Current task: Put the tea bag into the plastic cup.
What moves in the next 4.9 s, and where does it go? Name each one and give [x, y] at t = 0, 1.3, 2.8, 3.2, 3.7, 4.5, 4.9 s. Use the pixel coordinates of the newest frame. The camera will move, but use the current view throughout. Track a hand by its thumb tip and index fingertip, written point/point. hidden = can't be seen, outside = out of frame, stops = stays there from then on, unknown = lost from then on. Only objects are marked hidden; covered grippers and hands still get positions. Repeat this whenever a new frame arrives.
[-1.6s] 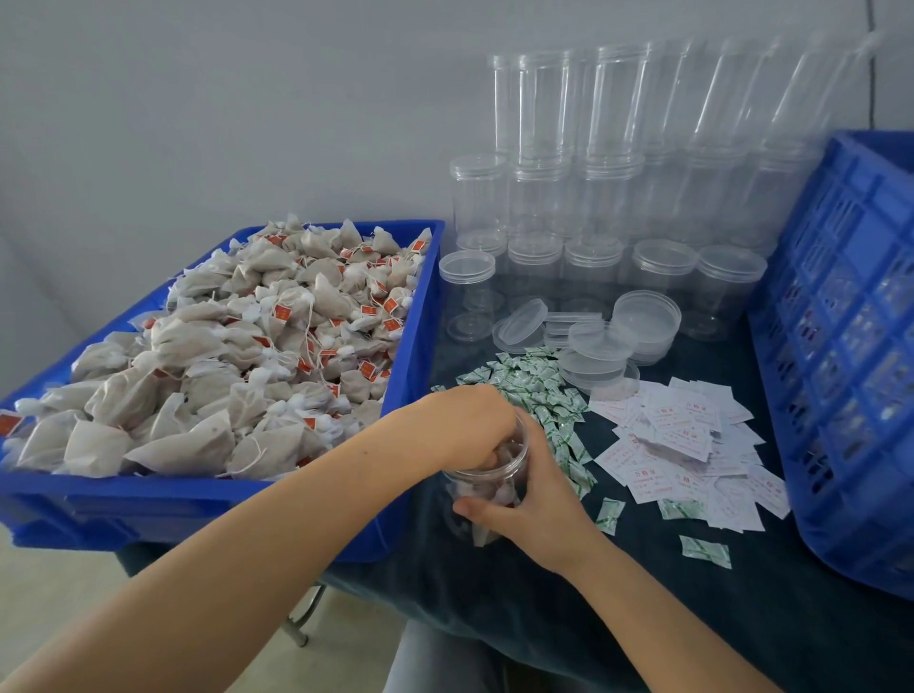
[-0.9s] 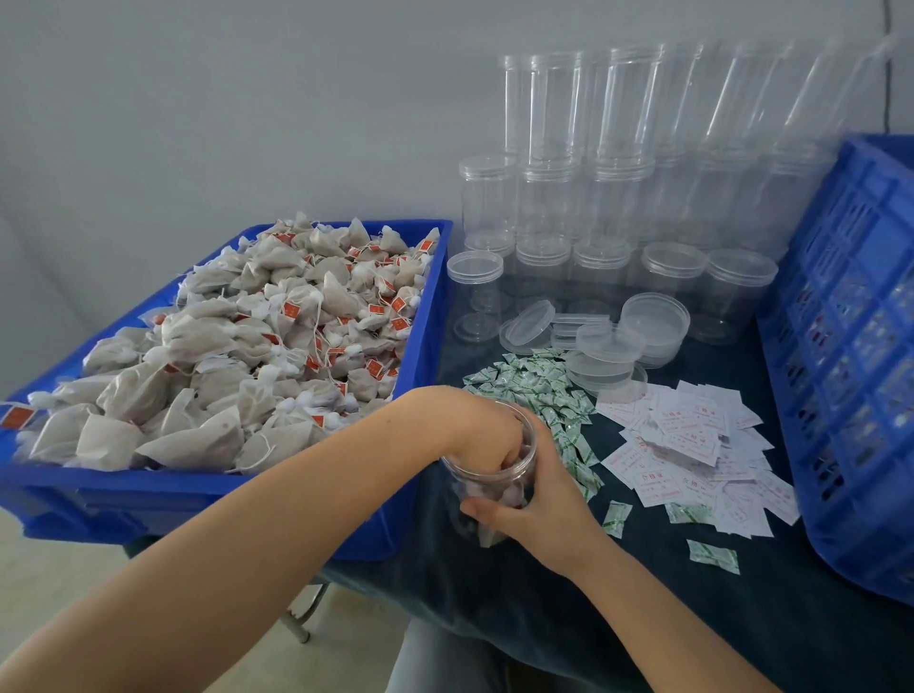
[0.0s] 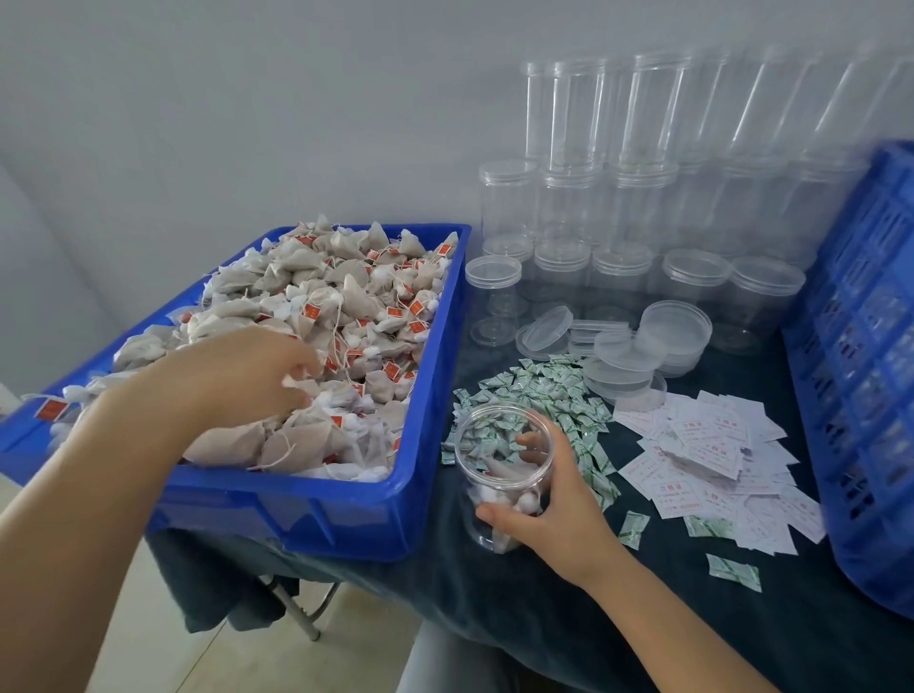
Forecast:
white tea bag with orange tag: [226, 443] [239, 421] [522, 456] [521, 466] [512, 492] [507, 471] [504, 472]
left hand: [310, 397]/[324, 373] [259, 410]/[266, 409] [532, 419]/[529, 415] [521, 436]/[512, 441] [527, 457]/[504, 479] [388, 368]/[373, 367] [319, 458]/[319, 441]

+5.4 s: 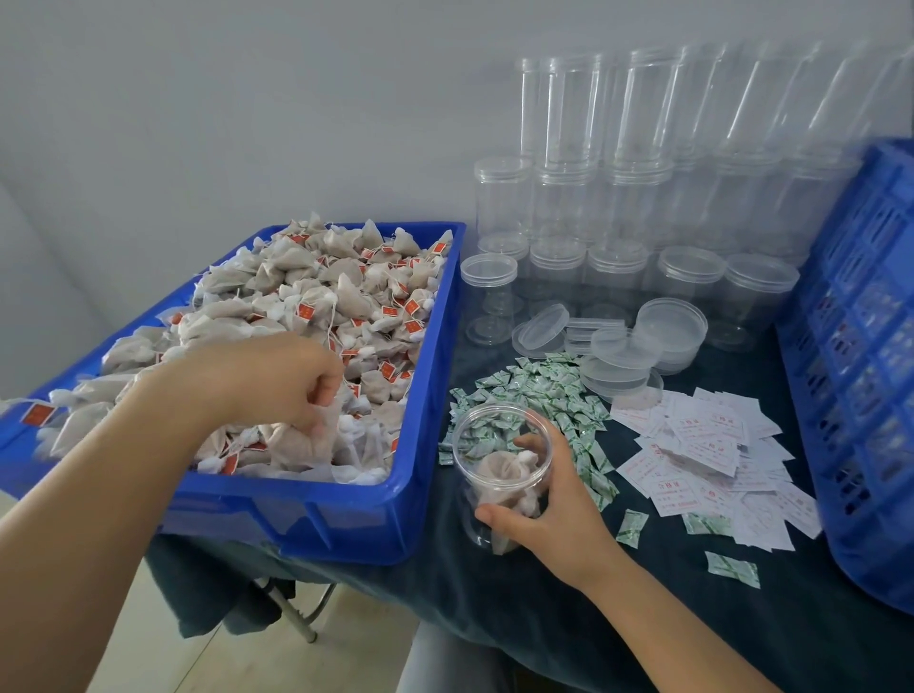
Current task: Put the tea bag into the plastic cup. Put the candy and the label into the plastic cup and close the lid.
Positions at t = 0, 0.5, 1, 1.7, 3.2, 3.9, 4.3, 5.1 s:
clear plastic jar: [501, 477] [501, 478] [510, 491] [602, 483] [657, 504] [757, 504] [758, 503] [776, 502]
white tea bag with orange tag: [304, 436] [436, 349] [533, 417] [606, 488] [666, 508] [771, 502] [772, 500] hidden
small green candy packet: hidden hidden hidden [572, 373] [672, 494] [790, 510] [787, 506] hidden
white paper label with red print: hidden hidden hidden hidden hidden [703, 422] [693, 416] [765, 496]
left hand: [323, 420]/[322, 408] [449, 335]/[440, 332] [527, 400]/[514, 392] [569, 352]/[572, 365] [693, 476]/[681, 479] [706, 428]/[680, 425] [692, 402]/[681, 404] [769, 461]/[768, 454]
right hand: [472, 518]/[518, 412] [475, 518]/[521, 414] [473, 515]/[505, 441] [566, 535]/[619, 432] [613, 543]/[657, 440] [704, 574]/[774, 448] [705, 560]/[777, 446] [745, 540]/[803, 400]

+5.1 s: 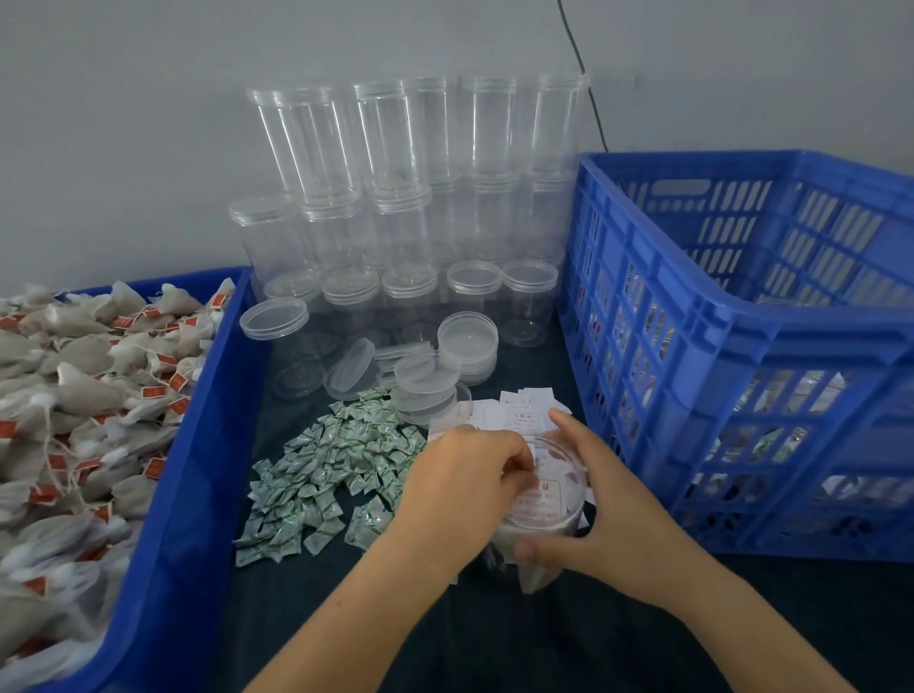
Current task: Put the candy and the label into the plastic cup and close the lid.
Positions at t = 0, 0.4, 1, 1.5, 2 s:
clear plastic jar: [536, 512] [522, 515] [589, 139] [774, 209] [748, 283]
left hand: [535, 465]/[536, 457] [463, 425]/[461, 419] [451, 463]/[451, 459] [469, 452]/[467, 448] [512, 406]/[508, 396]
right hand: [513, 562]/[544, 404] [508, 545]/[473, 396] [613, 89]/[568, 21] [757, 217]/[767, 164] [744, 283]/[741, 233]

